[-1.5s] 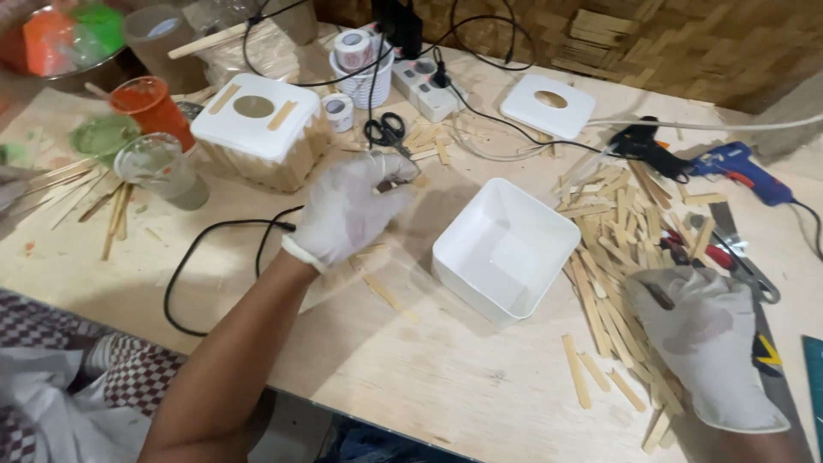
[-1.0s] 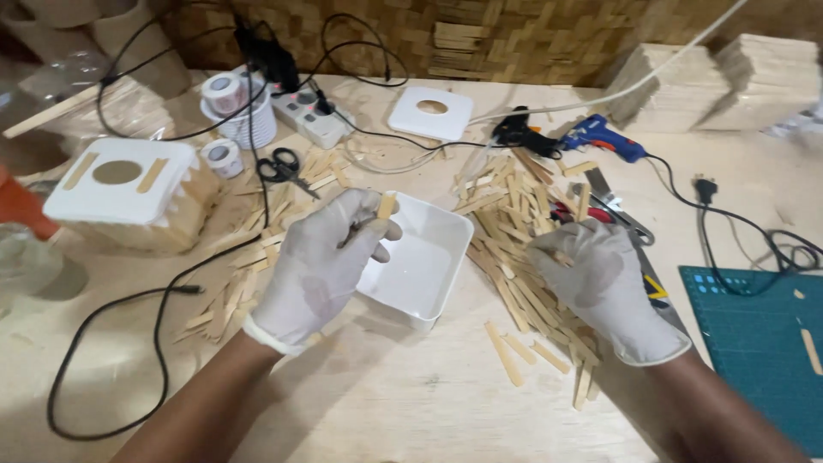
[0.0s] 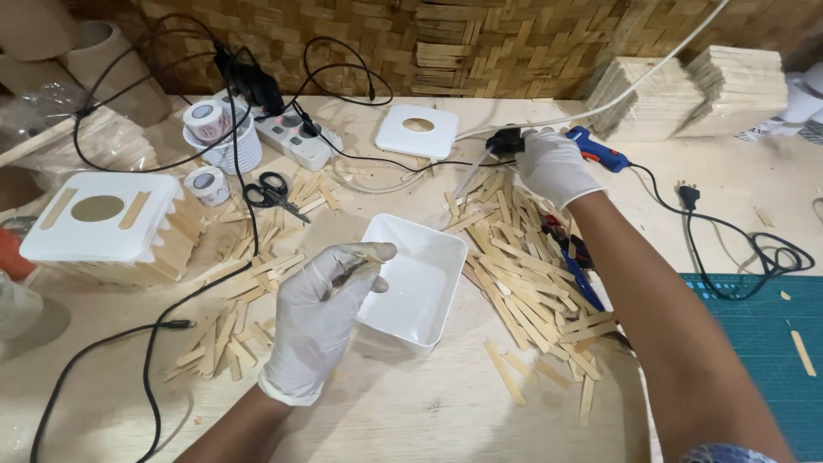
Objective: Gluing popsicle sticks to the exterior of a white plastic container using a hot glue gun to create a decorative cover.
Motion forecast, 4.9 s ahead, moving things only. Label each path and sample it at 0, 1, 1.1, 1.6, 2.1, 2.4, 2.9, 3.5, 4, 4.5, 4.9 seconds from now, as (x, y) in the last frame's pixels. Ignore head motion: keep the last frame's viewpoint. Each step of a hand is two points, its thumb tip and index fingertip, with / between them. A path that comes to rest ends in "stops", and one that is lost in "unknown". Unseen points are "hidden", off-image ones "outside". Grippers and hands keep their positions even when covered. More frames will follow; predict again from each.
black hot glue gun: (511, 141) (547, 196) (541, 208) (529, 228) (531, 229) (528, 228) (529, 230) (528, 231) stops
short notched popsicle stick: (370, 257) (432, 198) (434, 201) (453, 223) (452, 218) (450, 218) (451, 222) stops
left hand: (373, 267)/(384, 252) (434, 226)/(419, 190) (433, 227)/(416, 189) (449, 249)/(434, 209) (446, 246)/(431, 209) (448, 246)/(432, 209) (450, 248)/(433, 210) (451, 251)/(433, 214) (452, 253)/(434, 216) (457, 252)/(442, 216) (455, 252)/(443, 222)
right hand: (530, 161)/(535, 155) (531, 224)/(537, 230) (521, 236)/(530, 232) (509, 247)/(513, 227) (513, 246)/(516, 232) (512, 246)/(516, 237) (503, 245)/(513, 244) (506, 249)/(515, 245) (510, 253)/(517, 245) (510, 252)/(515, 241) (503, 246)/(512, 237)

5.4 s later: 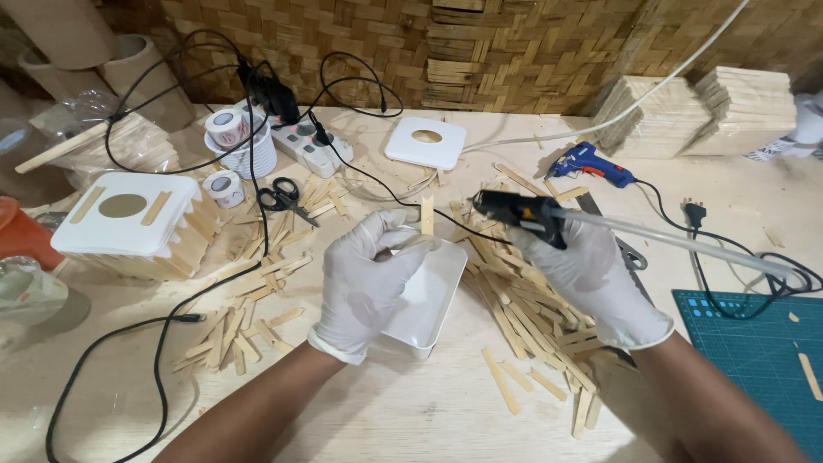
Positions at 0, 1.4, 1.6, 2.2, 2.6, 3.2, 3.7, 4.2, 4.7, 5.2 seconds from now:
white plastic container: (424, 293) (424, 293) (424, 293) (403, 278) (451, 262) (456, 273) stops
black hot glue gun: (521, 213) (527, 176) stops
short notched popsicle stick: (427, 216) (473, 259) (475, 262) (511, 259) (503, 276) (468, 306) (466, 307) (462, 306) stops
left hand: (431, 245)/(422, 218) (475, 272)/(464, 253) (487, 272)/(473, 251) (446, 363)/(414, 341) (469, 331)/(474, 315) (462, 344)/(468, 323) (464, 345)/(465, 333) (465, 343)/(466, 332) (468, 344)/(469, 327) (473, 345)/(472, 334)
right hand: (510, 225)/(516, 223) (469, 277)/(473, 260) (473, 280)/(479, 267) (517, 263)/(522, 254) (519, 290)/(526, 283) (492, 324)/(492, 308) (487, 320)/(486, 309) (477, 319)/(475, 308) (472, 316)/(472, 308) (473, 313)/(471, 310)

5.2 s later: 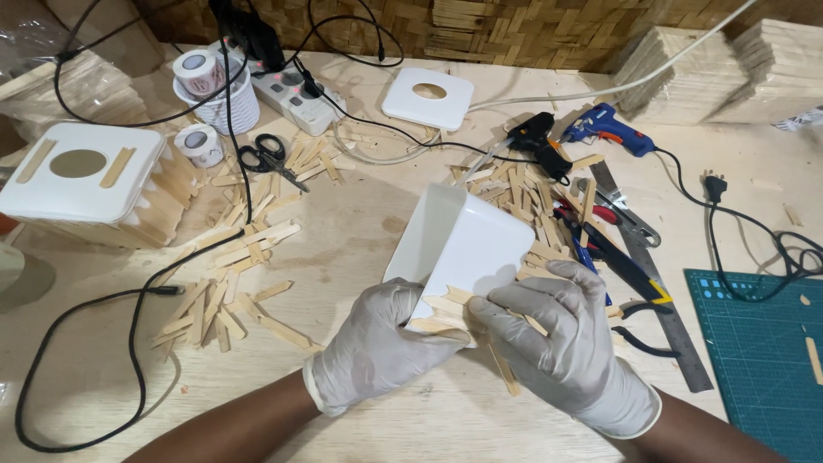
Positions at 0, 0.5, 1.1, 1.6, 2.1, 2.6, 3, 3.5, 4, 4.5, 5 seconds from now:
white plastic container: (459, 257) (453, 253) (455, 254) (457, 256) (457, 257) (411, 232) stops
short notched popsicle stick: (463, 297) (455, 288) (456, 290) (456, 299) (455, 299) (422, 275) (413, 286) stops
left hand: (477, 337)/(476, 324) (460, 324)/(467, 305) (460, 329)/(470, 315) (461, 339)/(456, 331) (457, 339)/(457, 330) (397, 310)/(414, 279) (380, 308)/(381, 290) (378, 311)/(379, 272) (364, 301)/(378, 280) (341, 197)/(349, 182) (356, 216)/(361, 191)
right hand: (477, 300)/(477, 301) (479, 301)/(470, 295) (508, 312)/(471, 284) (470, 289)/(459, 291) (470, 291)/(458, 294) (496, 277)/(484, 266) (489, 284)/(481, 286) (515, 260)/(499, 250) (510, 257)/(493, 254) (530, 245)/(524, 234) (542, 253)/(535, 242)

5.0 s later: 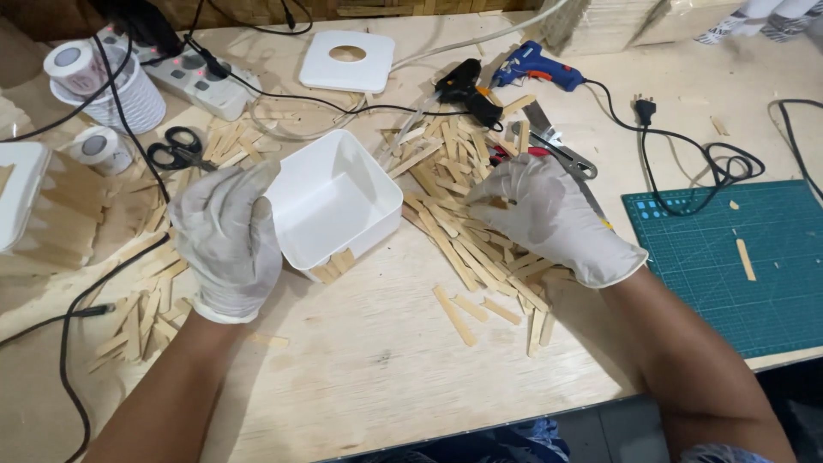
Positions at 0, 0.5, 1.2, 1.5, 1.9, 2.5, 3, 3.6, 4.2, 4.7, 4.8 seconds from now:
white plastic container: (333, 206) (333, 206) (333, 206) (333, 206) (333, 206) (333, 206) (333, 206) (325, 199) (345, 191) (378, 220) (373, 226)
short notched popsicle stick: (345, 260) (345, 260) (345, 260) (345, 260) (345, 260) (345, 260) (345, 260) (346, 257) (361, 239) (396, 267) (391, 269)
pointed popsicle stick: hidden hidden hidden (521, 251) (532, 241) (503, 223) (516, 198) (506, 211) (461, 231) (408, 253) (398, 248)
left hand: (269, 196)/(269, 169) (260, 212)/(247, 163) (267, 212)/(256, 164) (265, 213)/(254, 165) (265, 216)/(253, 166) (257, 221)/(280, 192) (350, 282)/(330, 247) (319, 286)/(328, 246) (355, 279)/(353, 235) (391, 312)/(381, 282) (392, 317)/(382, 285)
right hand: (476, 203)/(471, 193) (500, 186)/(496, 180) (515, 261)/(530, 258) (510, 240)/(530, 255) (525, 202)/(534, 210) (517, 188)/(523, 191) (515, 161)/(507, 160) (510, 193)/(502, 182) (501, 229)/(498, 221) (416, 262)/(428, 249) (409, 259)/(424, 242)

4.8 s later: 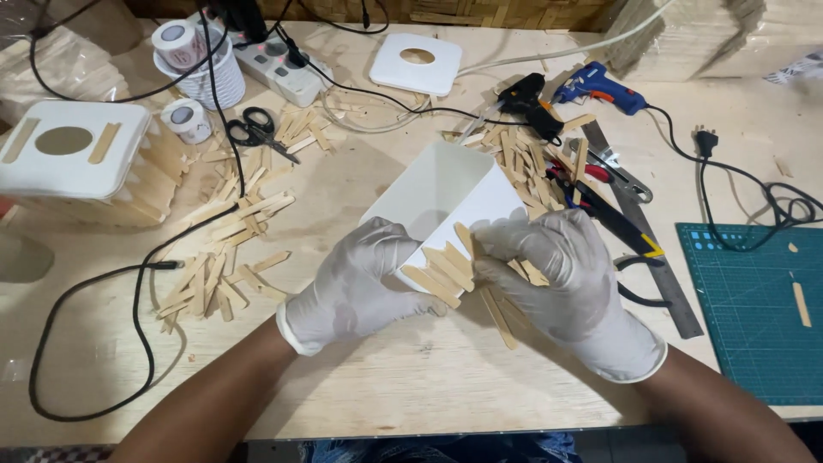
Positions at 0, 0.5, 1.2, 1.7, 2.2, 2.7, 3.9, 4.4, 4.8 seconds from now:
white plastic container: (445, 216) (447, 229) (450, 231) (450, 232) (449, 231) (449, 235) (421, 222) (418, 219) (386, 201)
pointed popsicle stick: (465, 240) (458, 251) (456, 251) (457, 251) (457, 253) (458, 256) (453, 266) (451, 271) (482, 248)
left hand: (452, 305)/(450, 272) (452, 312)/(456, 284) (446, 323)/(454, 288) (451, 328)/(458, 290) (448, 319)/(456, 284) (447, 293)/(451, 284) (434, 304)/(400, 289) (433, 301)/(411, 282) (407, 280)/(400, 257)
right hand: (473, 252)/(493, 237) (470, 266)/(467, 239) (476, 253)/(466, 235) (473, 255)/(471, 240) (476, 257)/(488, 246) (470, 266)/(503, 270) (455, 268)/(463, 254) (462, 267)/(467, 255) (465, 251)/(468, 229)

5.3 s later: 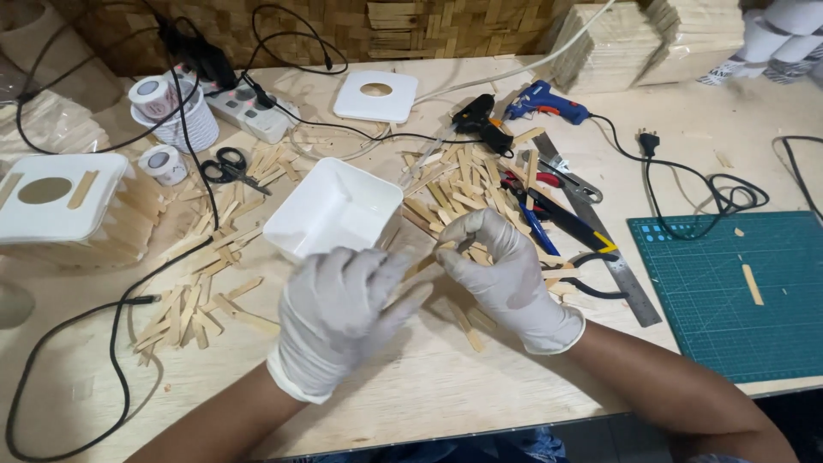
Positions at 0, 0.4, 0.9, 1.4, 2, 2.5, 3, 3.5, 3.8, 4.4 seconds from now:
black hot glue gun: (481, 122) (481, 122) (472, 119) (489, 114) (507, 185) (485, 231) stops
pointed popsicle stick: (427, 262) (436, 283) (447, 281) (439, 267) (420, 250) stops
left hand: (431, 287)/(398, 241) (416, 306)/(416, 291) (460, 309)/(466, 307) (447, 300)/(444, 308) (429, 275)/(450, 273) (430, 272)/(444, 275) (432, 273)/(440, 284) (431, 274)/(443, 286) (439, 267)/(446, 277) (440, 267)/(447, 281)
right hand: (441, 249)/(445, 240) (442, 288)/(455, 270) (462, 140)/(503, 127) (492, 125)/(495, 111) (495, 209)/(477, 199) (488, 255)/(473, 226) (484, 249)/(486, 226) (485, 250)/(483, 230) (479, 247)/(488, 226) (477, 252)/(484, 227)

